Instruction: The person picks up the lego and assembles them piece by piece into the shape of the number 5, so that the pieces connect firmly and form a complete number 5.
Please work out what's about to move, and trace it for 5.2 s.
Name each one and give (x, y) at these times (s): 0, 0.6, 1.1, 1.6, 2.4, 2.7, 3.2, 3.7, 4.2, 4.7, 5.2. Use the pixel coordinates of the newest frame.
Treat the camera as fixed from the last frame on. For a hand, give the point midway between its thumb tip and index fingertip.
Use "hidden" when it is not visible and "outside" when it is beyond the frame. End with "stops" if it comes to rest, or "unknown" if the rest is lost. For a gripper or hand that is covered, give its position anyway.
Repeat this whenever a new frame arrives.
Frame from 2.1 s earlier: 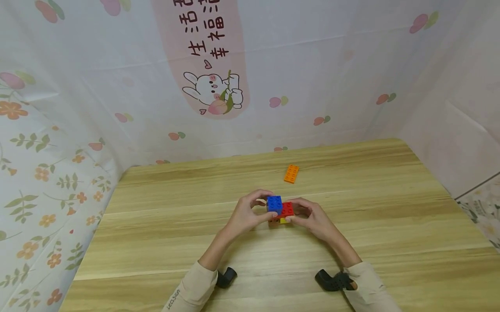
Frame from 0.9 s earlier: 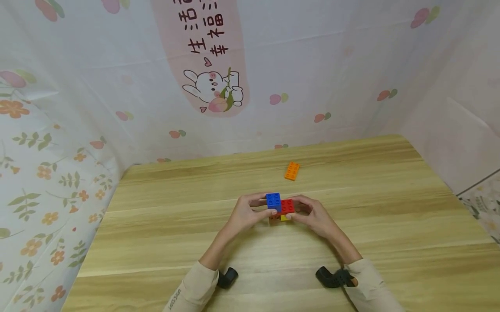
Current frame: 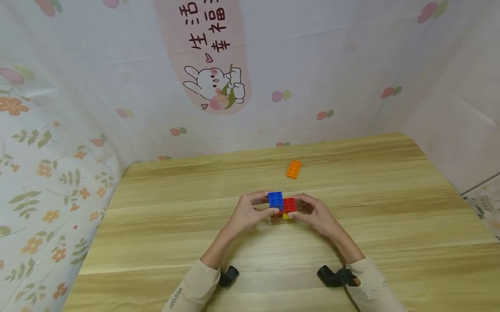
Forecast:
right hand: (291, 208) (291, 208) (291, 208) (291, 207) (295, 207) (294, 208) (301, 205) (306, 189) (307, 175) (300, 168) (301, 172)

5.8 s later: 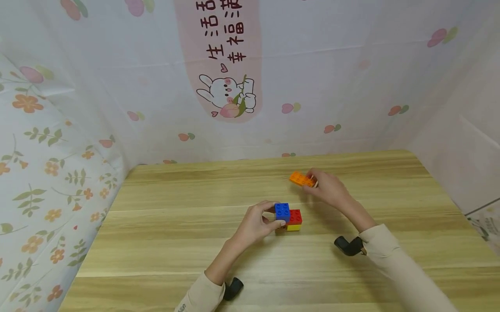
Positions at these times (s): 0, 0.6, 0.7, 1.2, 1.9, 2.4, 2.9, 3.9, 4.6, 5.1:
flat orange lego plate: (302, 180) (302, 185) (301, 187) (295, 195) (290, 206) stops
left hand: (287, 215) (286, 212) (285, 212) (276, 195) (281, 199) (281, 202) stops
right hand: (309, 184) (308, 189) (309, 190) (302, 198) (297, 207) stops

